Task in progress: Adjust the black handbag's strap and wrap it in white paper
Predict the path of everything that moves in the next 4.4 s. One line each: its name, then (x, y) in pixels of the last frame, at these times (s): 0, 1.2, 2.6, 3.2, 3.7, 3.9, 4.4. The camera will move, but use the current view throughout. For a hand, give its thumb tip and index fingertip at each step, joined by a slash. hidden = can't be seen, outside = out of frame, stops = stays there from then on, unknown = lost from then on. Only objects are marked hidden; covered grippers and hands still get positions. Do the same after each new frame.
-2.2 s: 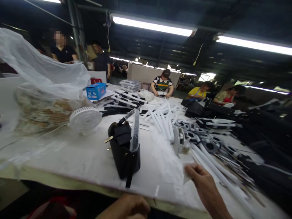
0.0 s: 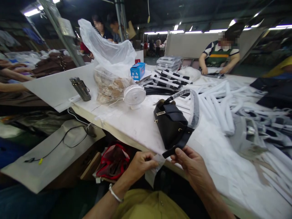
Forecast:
black handbag: (172, 126) (170, 126) (161, 118) (156, 113) (154, 113) (152, 114) (152, 117)
white paper sleeve: (154, 169) (153, 174) hidden hidden hidden hidden (153, 133)
left hand: (157, 164)/(155, 166) (159, 167)/(156, 168) (154, 123)/(155, 129) (153, 123)/(154, 128) (152, 130)/(155, 130) (152, 134)/(156, 126) (154, 146)/(159, 139)
right hand: (176, 149)/(175, 152) (171, 153)/(172, 159) (162, 147)/(160, 147) (159, 126)/(158, 133) (155, 126)/(157, 135) (155, 126)/(155, 133) (158, 124)/(160, 133)

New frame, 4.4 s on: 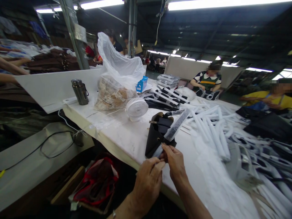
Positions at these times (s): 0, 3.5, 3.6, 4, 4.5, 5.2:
black handbag: (160, 136) (168, 137) (167, 137) (167, 137) (162, 136) (158, 134)
white paper sleeve: (157, 153) (157, 165) (156, 166) (156, 168) (159, 152) (157, 154)
small piece of clear tape: hidden hidden (253, 167) (264, 185) (221, 170) (160, 149)
left hand: (158, 169)/(164, 162) (166, 152)/(158, 151) (165, 152)/(157, 151) (165, 151)/(158, 152) (163, 151)/(161, 157) (162, 151)/(161, 159)

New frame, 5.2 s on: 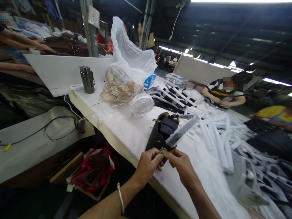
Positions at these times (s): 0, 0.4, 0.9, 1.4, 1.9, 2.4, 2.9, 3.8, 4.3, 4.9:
black handbag: (162, 135) (163, 134) (163, 135) (163, 135) (162, 136) (162, 135) (161, 134) (162, 139) (162, 137) (181, 146)
white paper sleeve: (159, 155) (149, 179) (151, 186) (153, 186) (160, 158) (160, 157) (151, 183) (160, 166) (160, 173) (203, 193)
left hand: (165, 153)/(163, 161) (163, 154)/(162, 161) (166, 156)/(164, 165) (168, 158)/(166, 165) (162, 159)/(162, 164) (163, 158)/(162, 165) (161, 158)/(163, 164) (165, 169)/(163, 174) (161, 186)/(161, 195) (152, 131)/(151, 132)
right hand: (163, 151)/(168, 159) (164, 156)/(163, 158) (164, 155)/(168, 158) (169, 151)/(161, 154) (172, 156)/(171, 159) (165, 156)/(165, 162) (165, 155)/(164, 161) (164, 149)/(161, 151) (162, 150)/(157, 152) (197, 167)/(191, 173)

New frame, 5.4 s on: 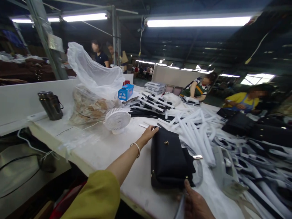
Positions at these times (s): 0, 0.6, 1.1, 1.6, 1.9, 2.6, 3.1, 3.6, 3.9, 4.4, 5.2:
black handbag: (170, 158) (163, 170) (151, 189) (152, 198) (152, 194) (153, 162) (152, 166) (151, 164) (151, 176) stops
white paper sleeve: (182, 207) (190, 215) (194, 201) hidden hidden hidden (190, 190) stops
left hand: (158, 128)/(156, 128) (142, 137)/(142, 137) (112, 195)/(110, 194) (115, 201)/(111, 172) (126, 192)/(128, 157) (148, 145)/(150, 135) (149, 178)/(150, 163) (148, 163)/(145, 161) (140, 172)/(140, 169) (138, 172)/(141, 163) (140, 171)/(144, 169)
right hand: (185, 178)/(180, 191) (184, 170)/(181, 164) (177, 174)/(174, 158) (184, 193)/(196, 164) (177, 209)/(182, 175) (173, 150)/(180, 139) (149, 180)/(151, 166) (150, 175)/(152, 162) (150, 191)/(152, 175) (149, 175)/(146, 173) (151, 176)/(146, 175)

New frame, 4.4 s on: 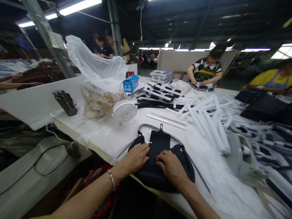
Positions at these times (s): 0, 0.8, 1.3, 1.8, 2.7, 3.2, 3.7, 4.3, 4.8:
left hand: (148, 158)/(150, 151) (149, 158)/(153, 156) (150, 157)/(153, 156) (148, 146)/(150, 144) (149, 138)/(149, 138) (154, 141)/(150, 138) (150, 139)/(150, 138) (141, 147)/(143, 144) (148, 149)/(152, 144)

